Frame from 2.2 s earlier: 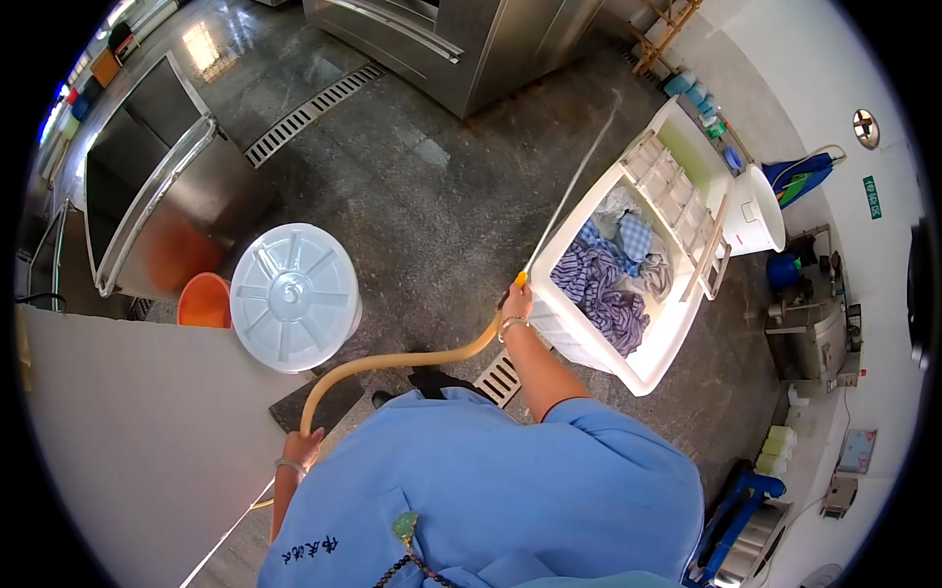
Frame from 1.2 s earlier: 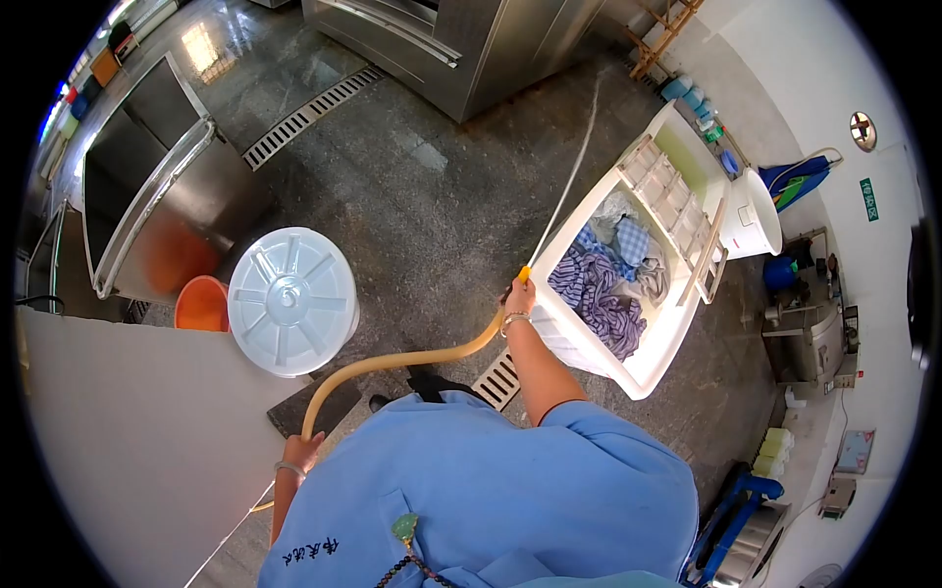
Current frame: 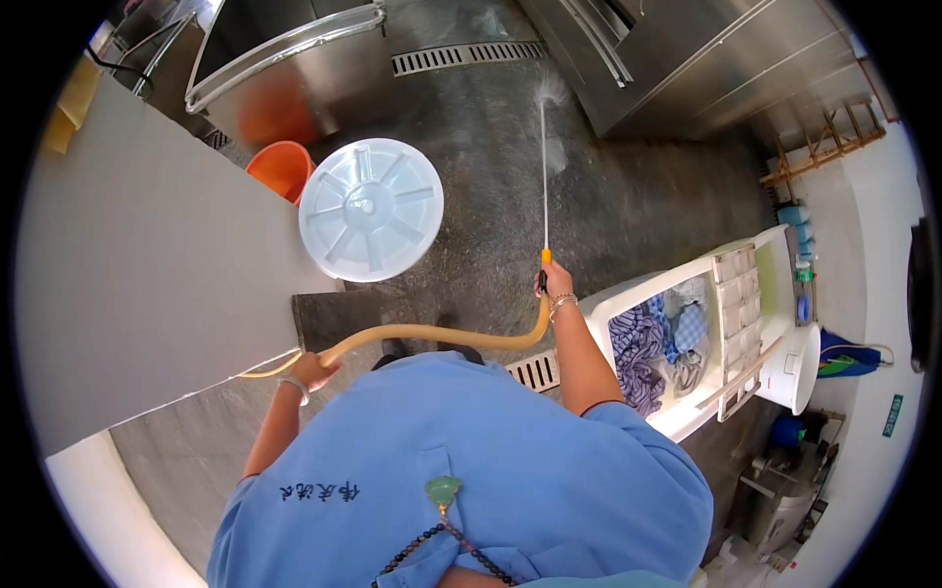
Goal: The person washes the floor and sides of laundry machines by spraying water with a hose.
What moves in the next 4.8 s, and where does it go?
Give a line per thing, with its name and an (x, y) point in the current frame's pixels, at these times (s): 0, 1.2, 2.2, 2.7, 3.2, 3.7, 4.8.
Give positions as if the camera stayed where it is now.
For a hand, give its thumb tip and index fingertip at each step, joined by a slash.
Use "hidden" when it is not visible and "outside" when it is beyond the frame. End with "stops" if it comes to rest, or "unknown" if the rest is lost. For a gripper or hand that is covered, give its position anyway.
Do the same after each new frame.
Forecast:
yellow water hose with spray nozzle: (434, 334) (444, 360) (295, 554) (195, 493) (129, 432) (100, 352) (68, 281)
left hand: (340, 366)/(324, 372) (357, 410)/(345, 417) outside (220, 562)/(223, 564) (127, 491)/(130, 496) (81, 381)/(81, 385) (54, 310)/(54, 314)
right hand: (544, 263)/(541, 266) (533, 262)/(527, 261) (253, 465)/(251, 459) (174, 403)/(172, 394) (137, 355)/(140, 340) (123, 286)/(131, 270) (89, 237)/(91, 233)

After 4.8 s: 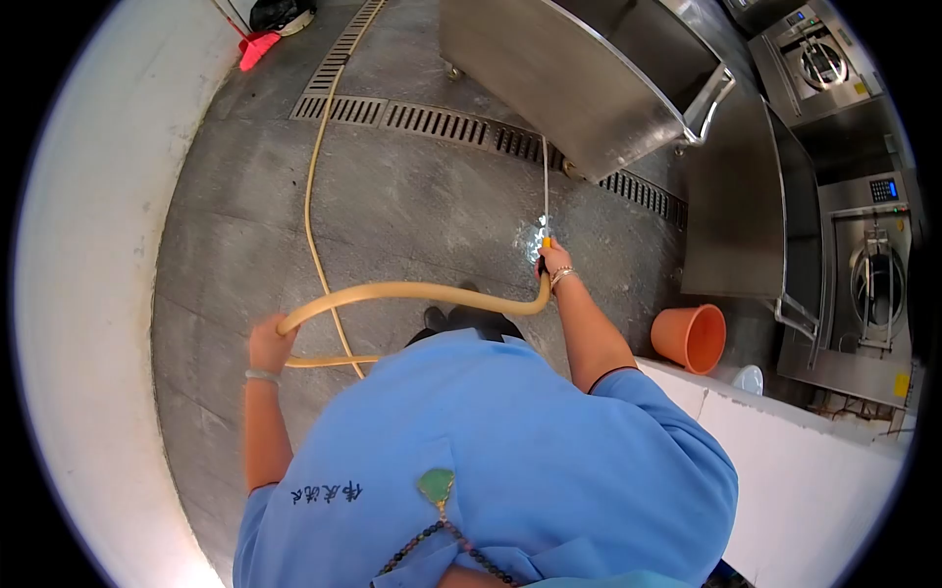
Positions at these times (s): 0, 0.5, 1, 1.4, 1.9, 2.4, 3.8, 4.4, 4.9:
yellow water hose with spray nozzle: (419, 291) (362, 188) (281, 125) (259, 30) (302, 9) outside outside outside outside
left hand: (297, 322)/(288, 327) (268, 250)/(261, 260) (192, 186)/(185, 198) (187, 53)/(182, 57) (239, 39)/(232, 47) (265, 1)/(258, 7) outside outside outside
right hand: (539, 248)/(540, 241) (452, 136)/(457, 130) (366, 69)/(376, 64) (349, 18)/(360, 17) outside outside outside outside outside

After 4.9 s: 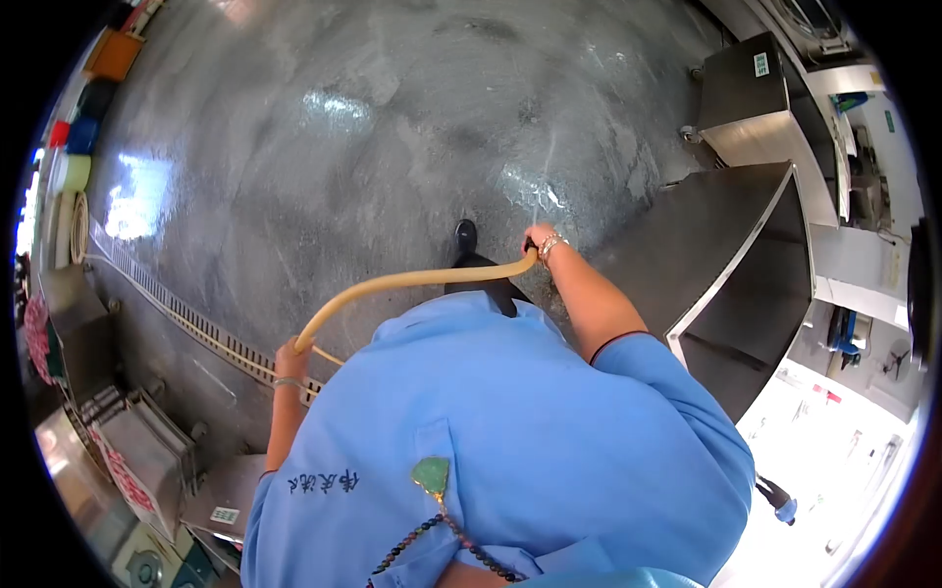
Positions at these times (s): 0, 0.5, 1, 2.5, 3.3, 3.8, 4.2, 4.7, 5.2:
yellow water hose with spray nozzle: (408, 279) (435, 188) (422, 124) (426, 105) (467, 117) (504, 72) (573, 31) outside outside
left hand: (311, 340)/(303, 342) (329, 204)/(315, 217) (320, 140)/(307, 155) (335, 148)/(329, 166) (354, 111)/(338, 123) (379, 65)/(363, 73) (471, 5)/(454, 9) outside outside
right hand: (525, 232)/(523, 237) (505, 136)/(498, 134) (490, 93)/(483, 98) (477, 59)/(473, 64) (559, 113)/(558, 115) (606, 102)/(608, 103) (656, 64)/(659, 66) (679, 19)/(685, 23) outside

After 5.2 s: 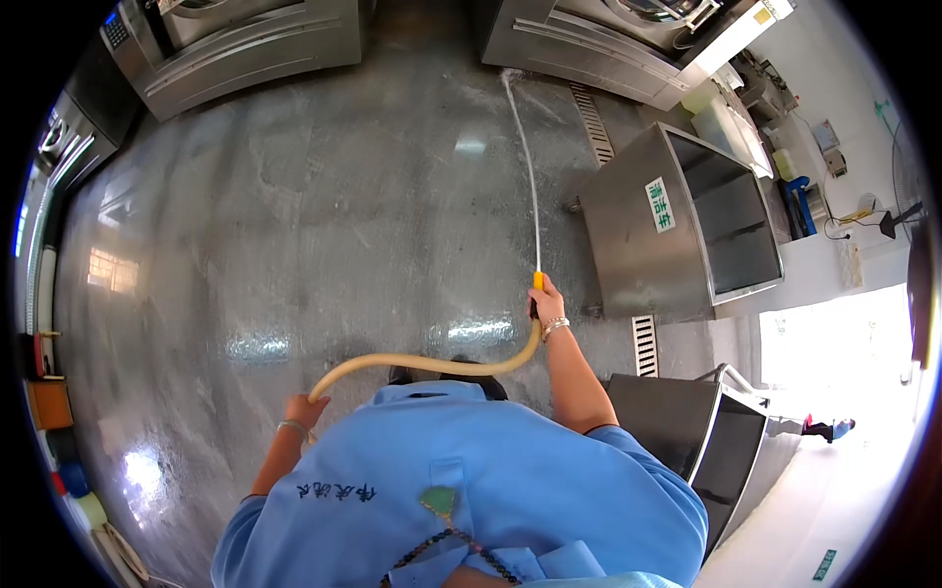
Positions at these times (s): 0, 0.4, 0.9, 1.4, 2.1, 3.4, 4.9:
yellow water hose with spray nozzle: (434, 365) (482, 267) (495, 181) (425, 78) (470, 28) outside outside
left hand: (326, 398)/(316, 408) (384, 306)/(369, 318) (401, 230)/(389, 244) (313, 110)/(304, 120) (422, 44)/(417, 50) (430, 30)/(427, 35) (427, 35)/(423, 38)
right hand: (531, 290)/(543, 272) (552, 210)/(553, 199) (539, 129)/(538, 122) (477, 54)/(479, 52) (486, 8)/(484, 9) outside outside

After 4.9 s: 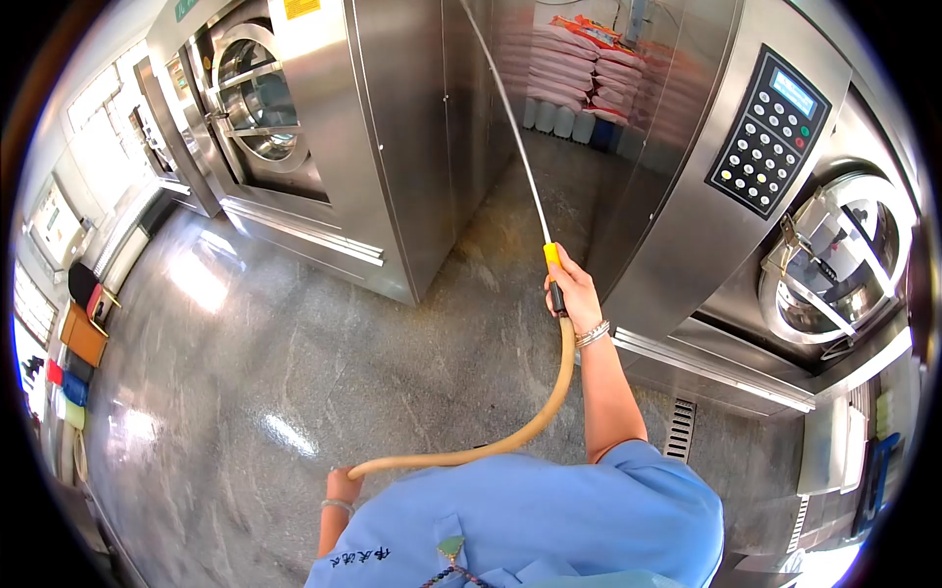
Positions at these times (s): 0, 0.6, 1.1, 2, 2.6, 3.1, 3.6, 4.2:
yellow water hose with spray nozzle: (493, 450) (504, 446) (496, 449) (513, 455) (530, 458) (530, 467) (492, 495) (557, 471)
left hand: (362, 474)/(359, 472) (367, 476)/(364, 477) (366, 478)/(363, 477) (366, 481)/(364, 478) (365, 482)/(362, 480) (365, 485)/(362, 484) (382, 503)/(377, 506) (440, 532)/(434, 535)
right hand: (555, 266)/(556, 247) (561, 259)/(561, 236) (557, 268)/(557, 248) (566, 288)/(567, 267) (567, 303)/(568, 282) (550, 322)/(548, 302) (546, 351)/(548, 332) (573, 333)/(569, 319)

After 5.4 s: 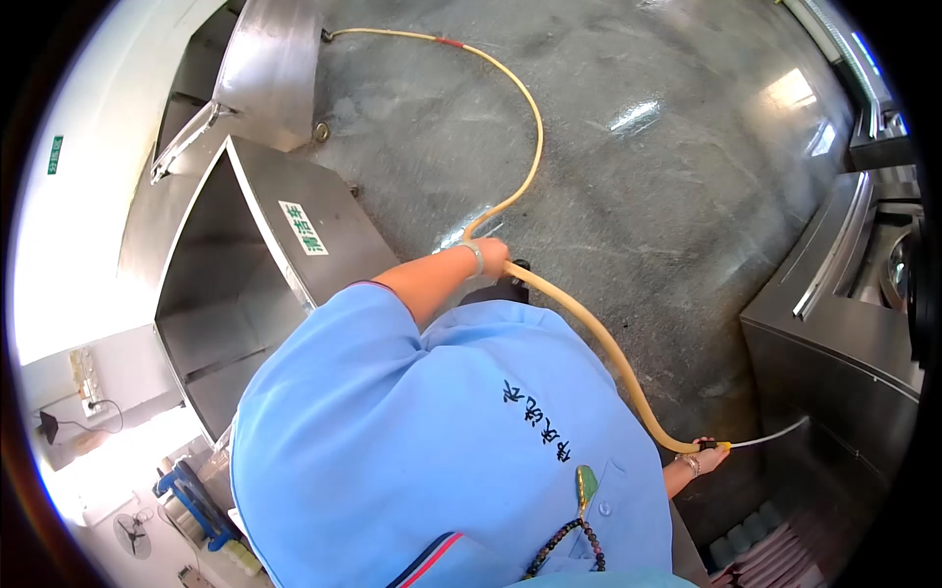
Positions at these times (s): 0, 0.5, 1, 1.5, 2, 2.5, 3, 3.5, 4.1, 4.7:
yellow water hose with spray nozzle: (596, 331) (620, 371) (633, 367) (610, 358) (606, 350) (623, 365) (643, 378) (634, 372) (623, 355) (613, 344)
left hand: (505, 274)/(500, 269) (528, 244)/(520, 236) (550, 235)/(538, 225) (535, 232)/(527, 222) (542, 228)/(530, 218) (547, 229)/(537, 219) (553, 230)/(543, 220) (546, 225)/(536, 214) (536, 214)/(526, 204) (537, 216)/(526, 208)
right hand: (726, 444)/(731, 444) (723, 445)/(728, 451) (723, 456)/(725, 463) (736, 437)/(742, 439) (719, 437)/(724, 440) (746, 467)/(754, 472) (751, 488)/(758, 495) (743, 484)/(748, 491) (740, 471)/(745, 479) (732, 456)/(737, 460)

